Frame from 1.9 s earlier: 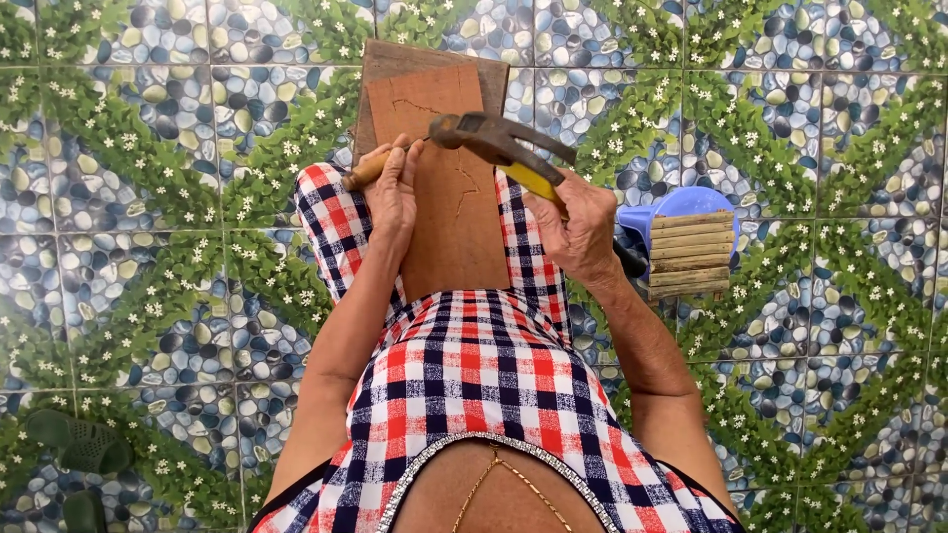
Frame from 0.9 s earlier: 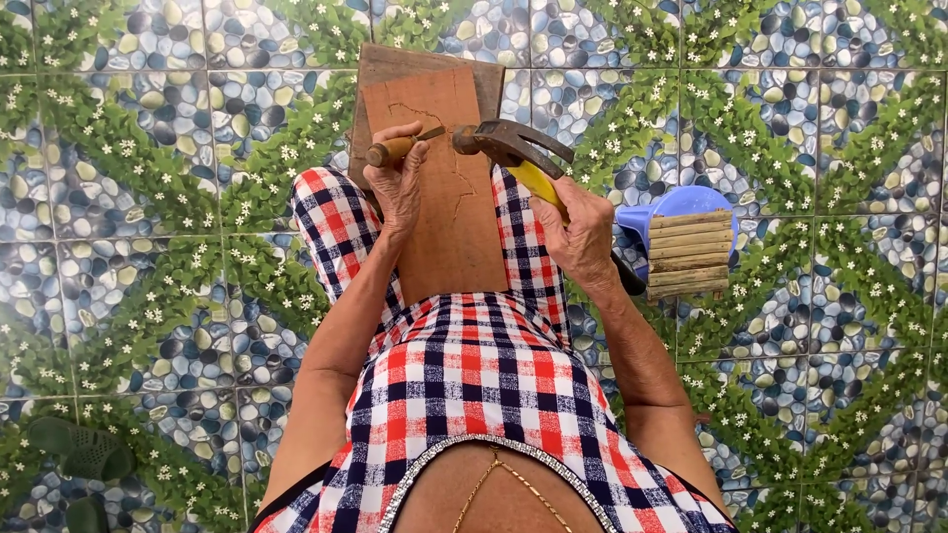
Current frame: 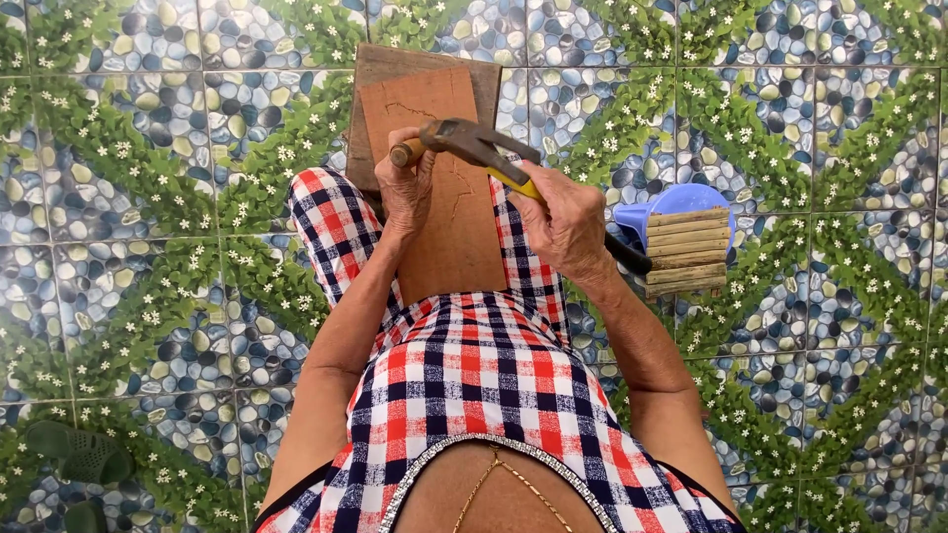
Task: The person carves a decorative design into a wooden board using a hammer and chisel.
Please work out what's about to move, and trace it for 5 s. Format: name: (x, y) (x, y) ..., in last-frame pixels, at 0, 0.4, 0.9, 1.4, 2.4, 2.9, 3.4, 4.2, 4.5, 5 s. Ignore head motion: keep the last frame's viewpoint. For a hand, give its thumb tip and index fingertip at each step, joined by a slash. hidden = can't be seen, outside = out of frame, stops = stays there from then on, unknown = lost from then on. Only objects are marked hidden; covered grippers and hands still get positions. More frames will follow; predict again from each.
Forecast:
claw hammer with yellow and black handle: (518, 179) (481, 178) (512, 179) (513, 180) (482, 165) (492, 165) (543, 151) (542, 161) (542, 161) (484, 177)
chisel with wooden handle: (412, 150) (418, 138) (381, 157) (394, 154) hidden hidden (390, 154) (409, 148) (415, 148) (406, 151)
left hand: (430, 140)/(421, 135) (439, 136)/(434, 140) (394, 145)/(383, 141) (416, 138)/(404, 135) (452, 134)/(439, 141) (425, 132)/(420, 130) (392, 152)/(386, 147) (427, 140)/(414, 133) (434, 140)/(422, 134) (452, 133)/(442, 129)
right hand: (514, 189)/(516, 168) (483, 188)/(483, 168) (510, 189)/(512, 171) (516, 191)/(516, 171) (486, 176)/(493, 159) (498, 176)/(497, 169) (544, 173)/(545, 160) (543, 180)/(544, 171) (541, 181)/(544, 169) (489, 186)/(492, 167)

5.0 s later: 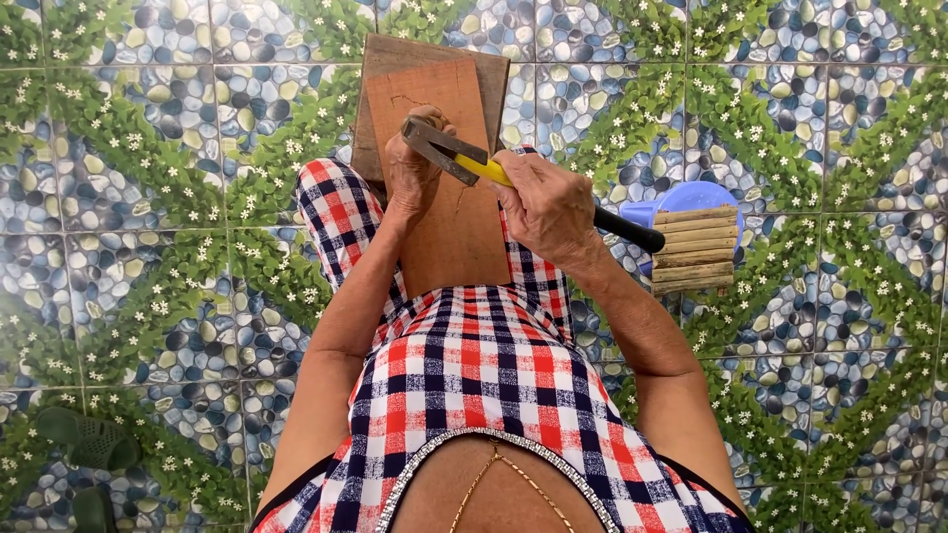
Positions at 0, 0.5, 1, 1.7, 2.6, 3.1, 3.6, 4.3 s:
claw hammer with yellow and black handle: (486, 169) (512, 154) (528, 238) (522, 243) stops
chisel with wooden handle: (409, 144) (400, 147) (376, 120) (423, 138) (428, 130) (388, 31) (402, 126) (419, 135)
left hand: (454, 125)/(445, 121) (426, 129)/(413, 129) (381, 105)/(368, 96) (447, 138)/(450, 127) (467, 150)/(473, 131) (391, 49)/(385, 38) (419, 121)/(404, 108) (433, 134)/(425, 121)
right hand: (490, 178)/(493, 159) (521, 178)/(515, 175) (519, 259)/(525, 270) (517, 265)/(518, 267) (516, 263)/(517, 265) (517, 261)/(517, 264) (513, 262)/(521, 275) (512, 263)/(519, 274)

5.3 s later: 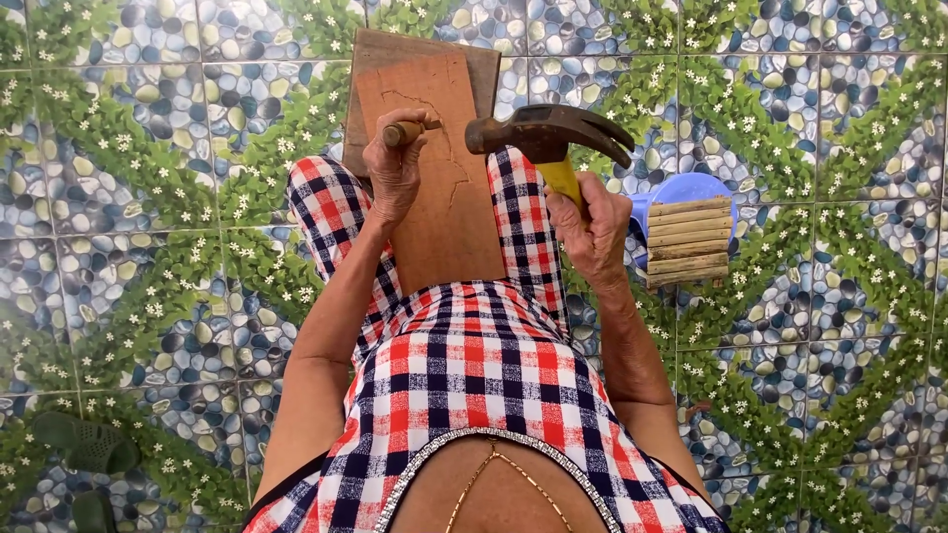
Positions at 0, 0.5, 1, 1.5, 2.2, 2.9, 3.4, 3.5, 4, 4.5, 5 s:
claw hammer with yellow and black handle: (557, 175) (530, 171) (517, 168) (510, 165) (481, 151) (555, 161) (554, 163) (555, 164) (542, 159) (477, 172) (501, 156)
chisel with wooden handle: (410, 130) (410, 132) (402, 135) (407, 126) (398, 137) (388, 147) (403, 147) (405, 147) (413, 144) (413, 132) (401, 143)
left hand: (425, 129)/(420, 112) (428, 130)/(421, 113) (418, 126)/(420, 115) (427, 123)/(420, 115) (424, 115)/(429, 111) (395, 139)/(378, 138) (419, 139)/(403, 135) (422, 140)/(406, 135) (428, 138)/(415, 132) (438, 127)/(424, 119) (427, 132)/(415, 133)
right hand: (552, 192)/(551, 193) (532, 187)/(529, 181) (518, 186)/(523, 167) (506, 177)/(512, 160) (480, 167)/(490, 149) (552, 180)/(554, 181) (555, 180)/(555, 183) (555, 180)/(555, 183) (543, 178)/(544, 177) (476, 182)/(482, 163) (503, 172)/(505, 168)

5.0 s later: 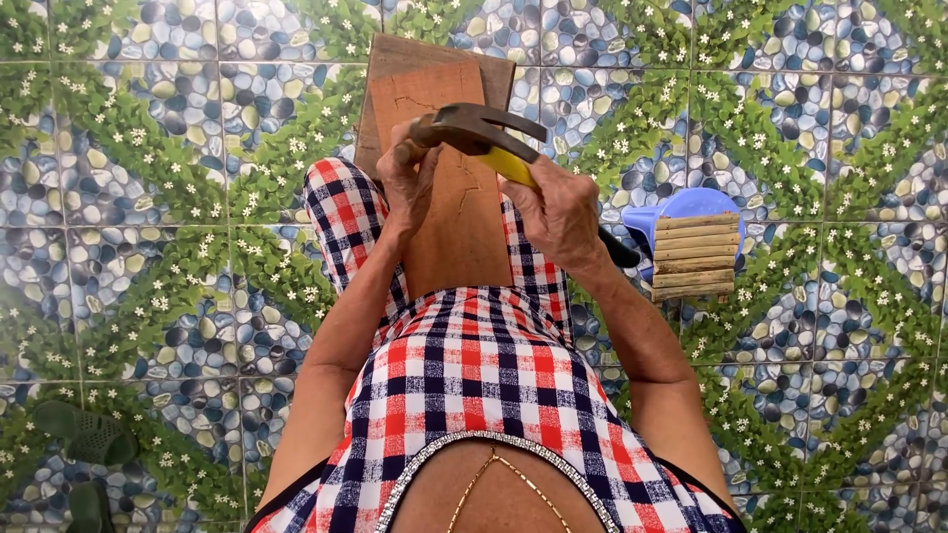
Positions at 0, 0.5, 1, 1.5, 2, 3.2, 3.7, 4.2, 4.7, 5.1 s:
claw hammer with yellow and black handle: (511, 164) (557, 163) (560, 171) (556, 170) (507, 164) (508, 143) (504, 143) (535, 155) (550, 161) (544, 168)
chisel with wooden handle: (412, 148) (401, 151) (409, 150) (411, 152) (419, 148) hidden (407, 135) (406, 168) (415, 164) (417, 164)
left hand: (438, 138)/(427, 138) (414, 143)/(394, 138) (421, 142)/(404, 135) (424, 143)/(410, 136) (436, 136)/(429, 135) (438, 119)/(443, 122) (428, 131)/(418, 121) (417, 161)/(401, 156) (432, 157)/(417, 144) (436, 155)/(423, 143)
right hand: (513, 180)/(515, 176) (553, 182)/(555, 180) (560, 186)/(562, 187) (556, 187)/(558, 187) (507, 176)/(514, 171) (507, 154)/(518, 146) (515, 158)/(518, 164) (537, 179)/(544, 184) (551, 184)/(555, 188) (543, 188)/(548, 190)

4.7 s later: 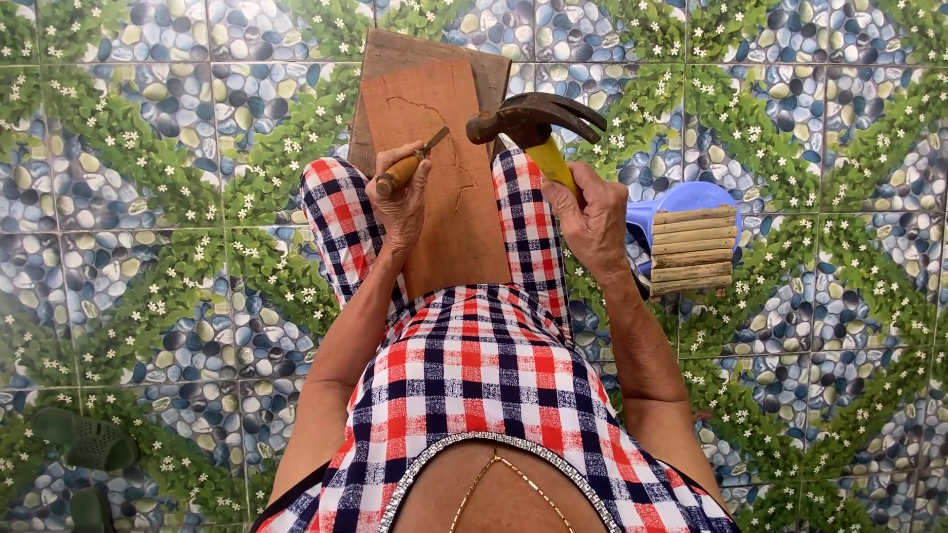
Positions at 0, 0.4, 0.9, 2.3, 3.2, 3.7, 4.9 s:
claw hammer with yellow and black handle: (547, 157) (540, 163) (524, 161) (481, 171) (541, 187) (529, 272) (532, 261)
chisel with wooden handle: (410, 163) (413, 163) (414, 151) (428, 137) (453, 188) (470, 183) (471, 172)
left hand: (427, 155)/(412, 142) (431, 153)/(418, 141) (432, 140)/(425, 135) (457, 138)/(443, 141) (458, 182)/(452, 186) (474, 181)/(472, 160) (477, 166)/(470, 151)
right hand: (548, 179)/(552, 184) (540, 184)/(545, 185) (525, 180)/(531, 180) (484, 181)/(492, 167) (543, 207)/(548, 198) (508, 293)/(524, 257) (517, 261)/(522, 246)

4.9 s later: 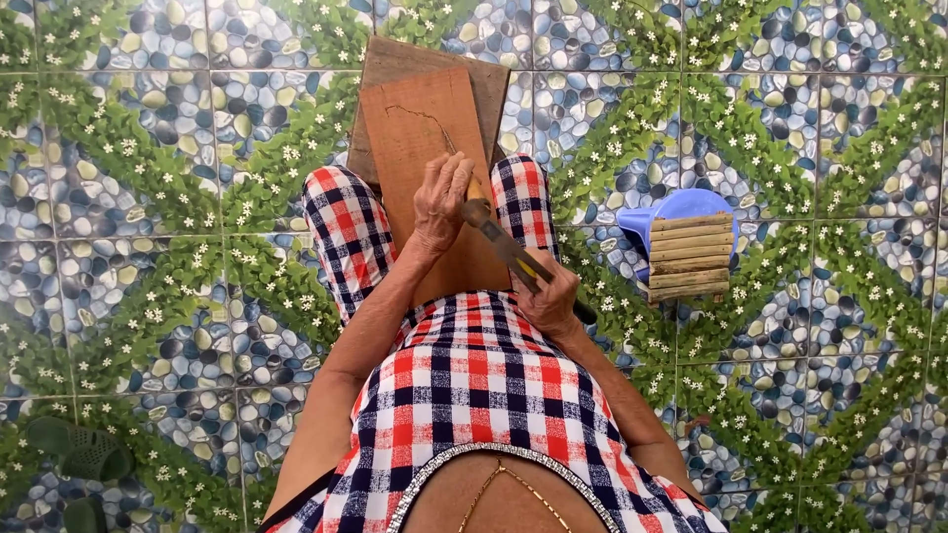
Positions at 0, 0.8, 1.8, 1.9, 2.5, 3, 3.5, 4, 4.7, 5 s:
claw hammer with yellow and black handle: (530, 271) (538, 280) (533, 268) (533, 266) (537, 265) (532, 262) (548, 243) (539, 248) stops
chisel with wooden handle: (470, 182) (472, 182) (473, 180) (470, 180) (469, 176) (469, 175) (425, 163) (398, 159) (401, 151) (407, 148)
left hand: (476, 176)/(469, 161) (476, 179)/(470, 167) (474, 177)/(472, 166) (473, 178)/(471, 167) (475, 171)/(468, 160) (477, 171)/(468, 159) (445, 161)/(430, 145) (412, 149)/(403, 145) (414, 142)/(404, 135) (420, 140)/(411, 133)
right hand: (515, 271)/(520, 256) (534, 285)/(536, 266) (528, 268)/(526, 257) (528, 269)/(530, 256) (533, 267)/(532, 248) (525, 262)/(527, 248) (538, 256)/(545, 240) (535, 260)/(539, 258) stops

